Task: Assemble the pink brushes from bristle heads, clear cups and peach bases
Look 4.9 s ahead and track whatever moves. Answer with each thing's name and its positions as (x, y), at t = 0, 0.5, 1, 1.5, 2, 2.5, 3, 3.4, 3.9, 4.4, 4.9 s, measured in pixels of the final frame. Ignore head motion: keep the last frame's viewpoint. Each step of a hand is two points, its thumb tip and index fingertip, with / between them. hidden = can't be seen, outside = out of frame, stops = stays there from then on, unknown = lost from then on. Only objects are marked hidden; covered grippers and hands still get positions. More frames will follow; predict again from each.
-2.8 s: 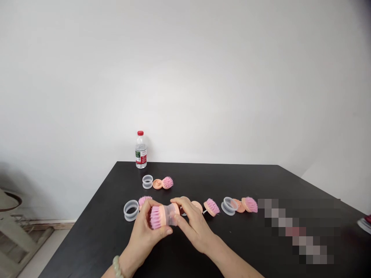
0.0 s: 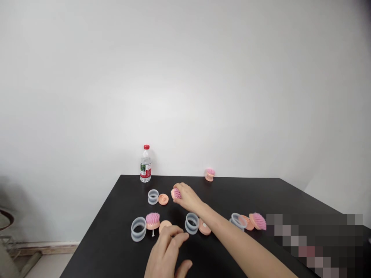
pink bristle head: (176, 194) (191, 206) (194, 207) (200, 218) (193, 236) (194, 236) (192, 239) (192, 244) (189, 237) (185, 231) (185, 230)
clear plastic cup: (153, 197) (153, 195) (155, 189) (167, 226) (170, 242) (172, 248) (171, 249) (170, 251) (170, 245) (169, 240) (169, 238)
left hand: (181, 256)/(189, 238) (163, 196)/(162, 184) (166, 181)/(164, 176) (175, 231)/(173, 217) (177, 242)/(177, 223) (188, 255)/(183, 225) (188, 257)/(184, 226) (186, 260)/(178, 234) (186, 253)/(175, 237) (182, 242)/(174, 233) (181, 240)/(174, 232)
right hand: (176, 201)/(173, 191) (187, 210)/(188, 199) (192, 209)/(194, 196) (200, 225)/(197, 203) (194, 264)/(189, 222) (194, 265)/(187, 223) (193, 268)/(185, 226) (192, 272)/(183, 234) (188, 264)/(182, 224) (181, 252)/(184, 209) (181, 245)/(182, 209)

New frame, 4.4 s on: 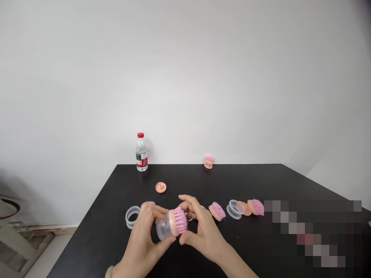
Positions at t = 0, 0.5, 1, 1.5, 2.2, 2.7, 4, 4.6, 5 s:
pink bristle head: (178, 221) (178, 220) (168, 212) (140, 199) (142, 208) (149, 216) (153, 219) stops
clear plastic cup: (164, 226) (164, 225) (158, 218) (137, 211) (156, 205) (163, 214) (165, 222) stops
peach round base: (161, 187) (161, 187) (161, 187) (164, 191) (173, 199) (174, 213) (176, 223) stops
left hand: (174, 232)/(165, 223) (173, 230)/(165, 222) (159, 218)/(164, 201) (148, 202)/(138, 191) (156, 210)/(150, 198) (164, 227)/(159, 208) (166, 222)/(165, 220) (170, 231)/(163, 218) (169, 228)/(163, 221)
right hand: (172, 243)/(177, 199) (173, 234)/(176, 198) (172, 218)/(173, 196) (154, 194)/(152, 188) (173, 207)/(181, 200) (173, 229)/(175, 201) (180, 222)/(167, 218) (174, 229)/(166, 213) (175, 237)/(168, 208)

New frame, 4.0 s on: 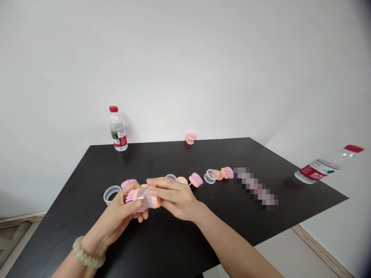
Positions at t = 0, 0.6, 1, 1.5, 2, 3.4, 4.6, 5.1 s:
pink bristle head: (132, 198) (133, 198) (131, 199) (132, 198) (137, 201) (133, 196) (179, 141) (183, 134)
clear plastic cup: (144, 198) (145, 197) (146, 197) (146, 198) (152, 199) (148, 193) (177, 146) (182, 139)
peach round base: (155, 198) (155, 197) (155, 196) (154, 197) (159, 199) (155, 191) (175, 150) (182, 142)
left hand: (145, 199)/(145, 197) (150, 206)/(143, 195) (148, 204)/(143, 197) (147, 206)/(141, 197) (155, 216)/(145, 192) (152, 208)/(141, 188) (142, 195)/(133, 177) unknown
right hand: (160, 197)/(145, 195) (154, 203)/(144, 190) (155, 211)/(147, 186) (150, 217)/(149, 183) (157, 223)/(158, 197) (151, 196)/(149, 189) (175, 145)/(179, 143) (181, 136)/(183, 134)

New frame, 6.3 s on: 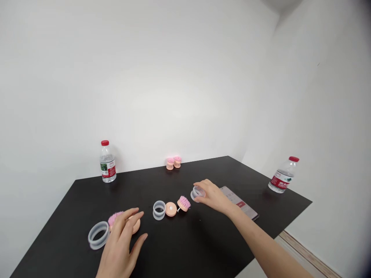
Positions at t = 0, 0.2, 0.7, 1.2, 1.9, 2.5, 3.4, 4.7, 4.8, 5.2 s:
clear plastic cup: (198, 193) (178, 221) (150, 233) (150, 231) (148, 232) (137, 228) stops
pink bristle head: (213, 192) (213, 192) (213, 192) (206, 193) (192, 196) (153, 220) (156, 230) (153, 223) stops
left hand: (141, 230)/(143, 215) (158, 248)/(153, 222) (153, 238)/(148, 224) (151, 236)/(148, 223) (151, 236)/(152, 221) (148, 236)/(147, 217) (146, 235)/(149, 229) (145, 237)/(143, 221) stops
right hand: (196, 200)/(191, 188) (171, 231)/(172, 212) (189, 196)/(186, 188) (206, 198)/(201, 197) (193, 201)/(189, 188) (153, 235)/(145, 211) (159, 240)/(151, 220) (152, 249)/(150, 203) (152, 240)/(151, 204) (153, 240)/(152, 203)

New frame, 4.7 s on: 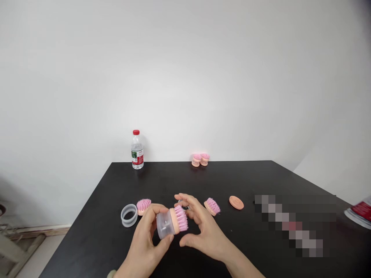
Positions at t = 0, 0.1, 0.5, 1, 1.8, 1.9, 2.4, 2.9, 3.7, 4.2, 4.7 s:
clear plastic cup: (165, 224) (165, 225) (166, 226) (169, 233) (171, 232) (172, 233) (171, 226) (168, 215) (168, 216) (170, 217) (171, 219)
pink bristle head: (179, 219) (180, 220) (180, 221) (181, 223) (180, 228) (181, 230) (167, 212) (154, 214) (159, 218) stops
peach round base: (236, 202) (236, 202) (236, 202) (236, 202) (236, 202) (236, 202) (231, 195) (227, 189) (179, 214) (180, 217) (181, 220)
left hand: (170, 231)/(168, 214) (171, 232)/(169, 214) (171, 232)/(169, 215) (168, 233)/(176, 228) (173, 231)/(176, 226) (172, 230)/(178, 229) (170, 223)/(165, 204) (161, 217)/(159, 203) (164, 219)/(163, 206) stops
right hand: (178, 246)/(177, 197) (178, 238)/(177, 198) (179, 238)/(178, 198) (177, 227)/(175, 207) (171, 220)/(175, 218) (171, 221)/(175, 220) (220, 190)/(221, 182) (224, 190)/(221, 185) (179, 227)/(187, 219) (175, 235)/(176, 201) (172, 234)/(176, 210)

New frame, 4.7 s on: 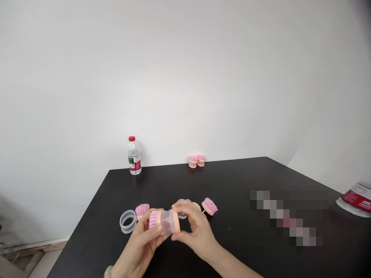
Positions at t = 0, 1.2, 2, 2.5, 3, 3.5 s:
pink bristle head: (155, 221) (156, 226) (155, 230) (158, 228) (160, 226) (163, 222)
peach round base: (176, 221) (175, 230) (178, 223) (178, 221) (179, 220) (175, 229)
left hand: (163, 221)/(162, 211) (165, 218)/(168, 226) (168, 237)/(164, 219) (169, 234)/(165, 214) (170, 232)/(166, 213) (167, 230)/(157, 206)
right hand: (169, 236)/(172, 212) (179, 234)/(172, 225) (179, 241)/(172, 208) (176, 224)/(173, 223) (174, 213)/(174, 225) (169, 235)/(165, 211)

